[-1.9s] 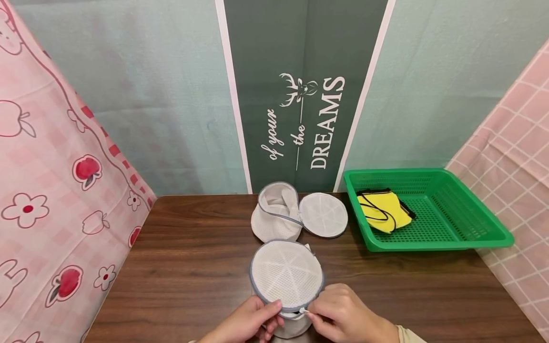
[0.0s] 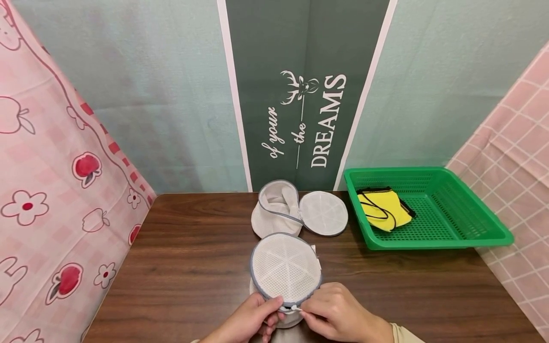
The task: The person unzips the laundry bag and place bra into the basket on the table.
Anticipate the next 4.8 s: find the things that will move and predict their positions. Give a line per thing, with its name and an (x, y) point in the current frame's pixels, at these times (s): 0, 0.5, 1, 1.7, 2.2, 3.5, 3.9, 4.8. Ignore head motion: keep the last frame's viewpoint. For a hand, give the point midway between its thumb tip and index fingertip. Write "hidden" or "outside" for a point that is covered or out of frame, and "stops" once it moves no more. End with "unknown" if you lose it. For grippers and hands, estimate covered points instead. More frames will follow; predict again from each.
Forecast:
left hand: (287, 319) (284, 319) (282, 320) (279, 320) (276, 322) (275, 321) (277, 319) (257, 290)
right hand: (309, 321) (314, 318) (324, 312) (332, 306) (336, 299) (341, 290) (340, 291) (333, 286)

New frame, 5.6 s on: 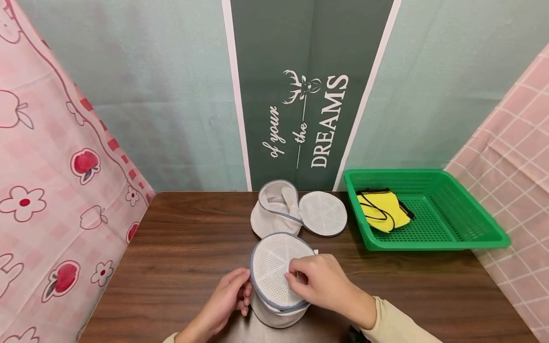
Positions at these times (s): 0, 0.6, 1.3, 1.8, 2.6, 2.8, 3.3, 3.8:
left hand: (255, 282) (256, 287) (261, 294) (266, 295) (264, 293) (262, 293) stops
right hand: (299, 283) (277, 285) (266, 283) (268, 286) (270, 286) (273, 284) (295, 271) (319, 262)

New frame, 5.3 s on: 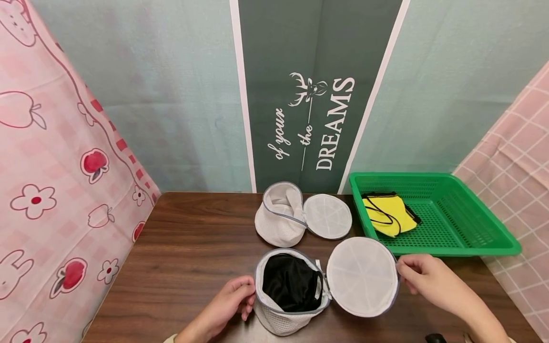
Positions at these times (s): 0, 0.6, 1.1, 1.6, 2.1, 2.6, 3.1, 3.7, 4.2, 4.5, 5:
right hand: (410, 277) (416, 287) (412, 292) (407, 299) (404, 298) (392, 294) (364, 279) (325, 276) (314, 281) (312, 282) (307, 282)

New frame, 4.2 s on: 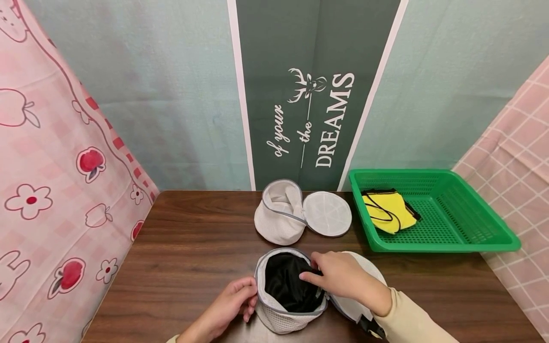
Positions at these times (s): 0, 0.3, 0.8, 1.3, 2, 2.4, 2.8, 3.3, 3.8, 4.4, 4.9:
black bra: (292, 282) (292, 282) (291, 283) (289, 284) (286, 287) (287, 289) (291, 286) (296, 285) (298, 281) (304, 278) (312, 272)
right hand: (315, 279) (312, 280) (307, 280) (308, 280) (299, 287) (301, 287) (306, 282) (312, 274) (317, 268) (325, 264) (333, 260)

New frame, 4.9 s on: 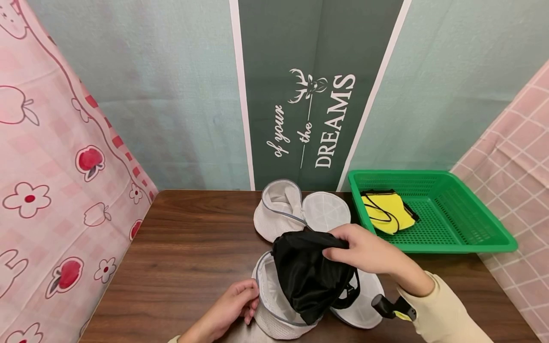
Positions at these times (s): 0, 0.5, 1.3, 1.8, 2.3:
black bra: (313, 272) (327, 261) (366, 219) (393, 200) (409, 188)
right hand: (334, 260) (347, 250) (390, 216) (415, 199) (436, 190)

